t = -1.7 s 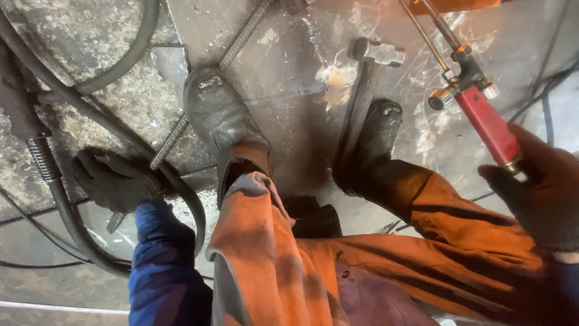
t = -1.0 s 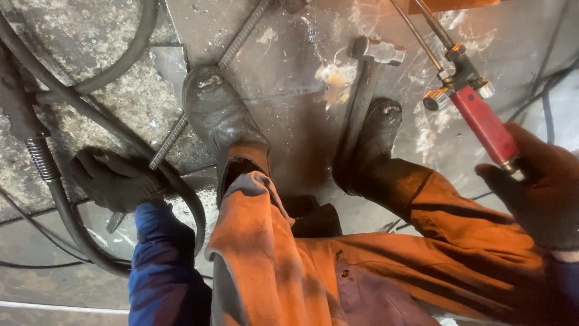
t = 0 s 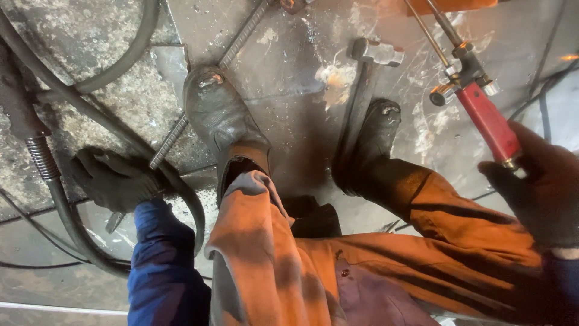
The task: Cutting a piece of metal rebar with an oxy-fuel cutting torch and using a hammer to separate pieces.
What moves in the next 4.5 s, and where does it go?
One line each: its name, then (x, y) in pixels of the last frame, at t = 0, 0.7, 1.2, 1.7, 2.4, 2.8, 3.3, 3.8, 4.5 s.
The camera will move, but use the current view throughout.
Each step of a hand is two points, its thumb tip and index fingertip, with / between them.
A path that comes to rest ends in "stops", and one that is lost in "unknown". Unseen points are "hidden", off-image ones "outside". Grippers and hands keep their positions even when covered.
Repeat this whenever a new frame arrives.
red-handled cutting torch: (470, 88) (470, 90) (474, 89) (473, 89) (469, 91) (472, 89) (466, 89) (468, 89) (448, 100)
right hand: (488, 169)/(493, 124) (489, 173)/(494, 122) (491, 171)/(493, 134) (491, 168)/(494, 133) (490, 173)/(493, 125) (489, 170)/(491, 129) (487, 171)/(493, 125) (486, 169)/(491, 124) (476, 182)/(465, 138)

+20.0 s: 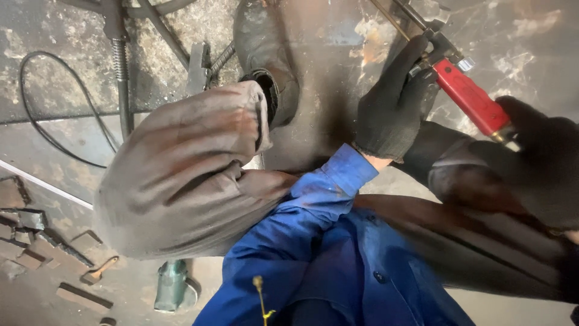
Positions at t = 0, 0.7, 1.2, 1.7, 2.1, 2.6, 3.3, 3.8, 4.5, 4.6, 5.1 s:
left hand: (425, 80)/(420, 45) (424, 81)/(417, 48) (427, 82)/(421, 49) (426, 82)/(419, 49) (426, 81)/(419, 50) (426, 81)/(419, 50) (428, 80)/(422, 50) (429, 80)/(424, 71) (434, 84)/(429, 49) stops

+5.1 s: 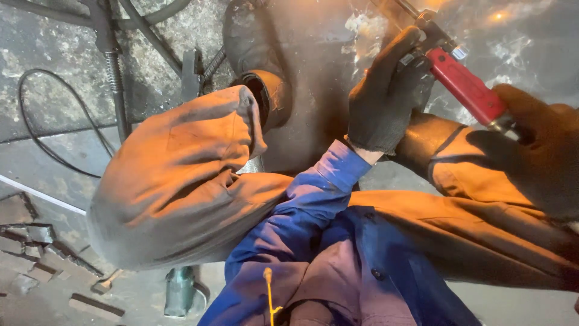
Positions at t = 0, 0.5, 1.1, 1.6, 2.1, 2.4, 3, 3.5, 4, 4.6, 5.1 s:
left hand: (423, 74)/(411, 39) (425, 76)/(411, 41) (423, 73)/(411, 38) (425, 75)/(411, 39) (423, 74)/(409, 40) (424, 75)/(410, 40) (425, 71)/(413, 34) (423, 73)/(411, 36) (427, 76)/(412, 33) (432, 75)/(416, 32) (435, 74)/(417, 29)

